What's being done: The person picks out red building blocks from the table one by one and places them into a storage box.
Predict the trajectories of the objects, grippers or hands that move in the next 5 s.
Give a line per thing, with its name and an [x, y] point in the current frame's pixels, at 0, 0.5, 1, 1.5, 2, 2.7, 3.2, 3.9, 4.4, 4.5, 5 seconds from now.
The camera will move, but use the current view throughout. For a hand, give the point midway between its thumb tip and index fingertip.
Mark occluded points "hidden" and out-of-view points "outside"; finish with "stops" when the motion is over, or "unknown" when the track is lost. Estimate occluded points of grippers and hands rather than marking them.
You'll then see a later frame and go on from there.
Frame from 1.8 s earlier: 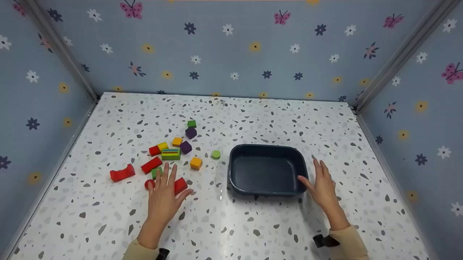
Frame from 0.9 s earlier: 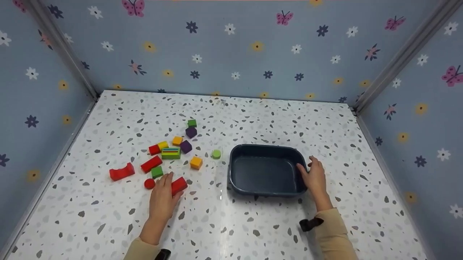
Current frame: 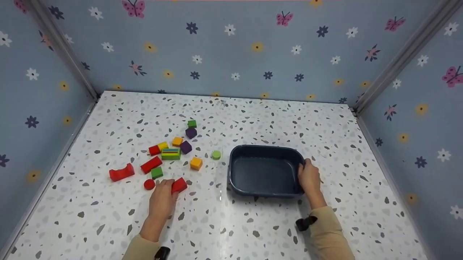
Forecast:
red rectangular block: [178, 186] [178, 186] [182, 183] [192, 180] [205, 176] [230, 171] [247, 172] [257, 178] [254, 184] stops
left hand: [171, 184] [172, 184] [178, 181] [188, 179] [201, 175] [226, 168] [241, 169] [250, 174] [247, 178] stops

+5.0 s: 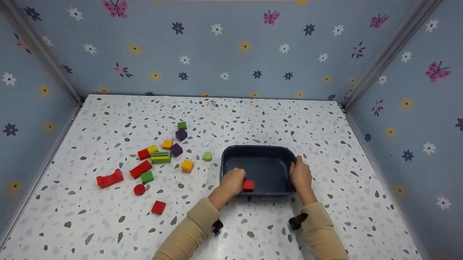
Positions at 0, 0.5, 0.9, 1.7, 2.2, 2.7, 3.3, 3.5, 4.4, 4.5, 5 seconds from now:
small red cube: [158, 208] [158, 208] [158, 208] [158, 208] [158, 208] hidden hidden hidden [176, 204] [179, 202] [194, 194]
left hand: [238, 179] [236, 179] [239, 171] [205, 177] [183, 187] [167, 195] [159, 200] [157, 198] [171, 197] [174, 196] [190, 191]

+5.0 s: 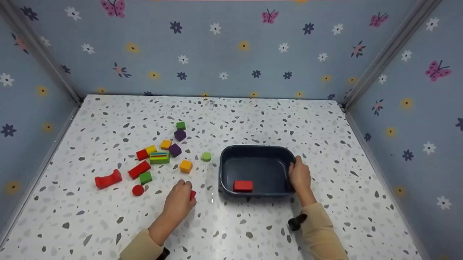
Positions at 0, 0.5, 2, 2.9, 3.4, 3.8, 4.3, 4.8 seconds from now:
small red cube: [192, 195] [208, 183] hidden hidden hidden hidden hidden hidden
left hand: [188, 192] [205, 178] [233, 162] stops

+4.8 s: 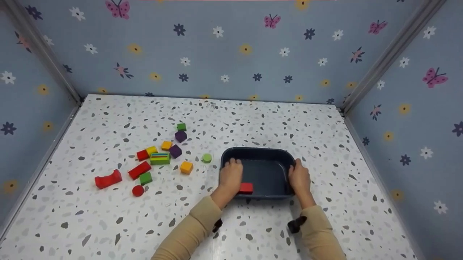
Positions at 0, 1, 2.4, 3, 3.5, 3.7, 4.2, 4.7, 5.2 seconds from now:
red cylinder block: [138, 191] [138, 191] [138, 191] [138, 191] [138, 191] [138, 191] [141, 189] [143, 189] [151, 189]
left hand: [232, 162] [220, 163] [158, 177] [138, 179] [135, 181] [137, 181] [138, 185] [140, 186] [149, 184]

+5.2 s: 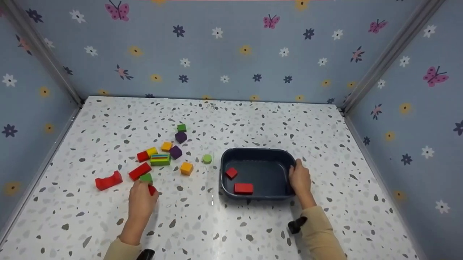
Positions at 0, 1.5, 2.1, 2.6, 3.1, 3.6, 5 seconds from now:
red cylinder block: [151, 190] [199, 179] [217, 174] [231, 171] [239, 170] hidden hidden
left hand: [150, 185] [199, 174] [217, 168] [230, 166] [238, 166] [242, 170] [242, 169]

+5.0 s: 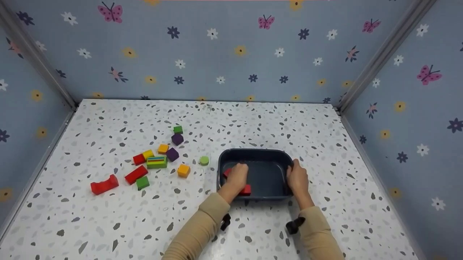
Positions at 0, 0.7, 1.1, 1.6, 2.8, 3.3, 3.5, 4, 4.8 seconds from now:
left hand: [239, 170] [242, 169] [239, 163] [222, 161] [166, 166] [147, 167] [142, 168] [137, 168] [137, 168]

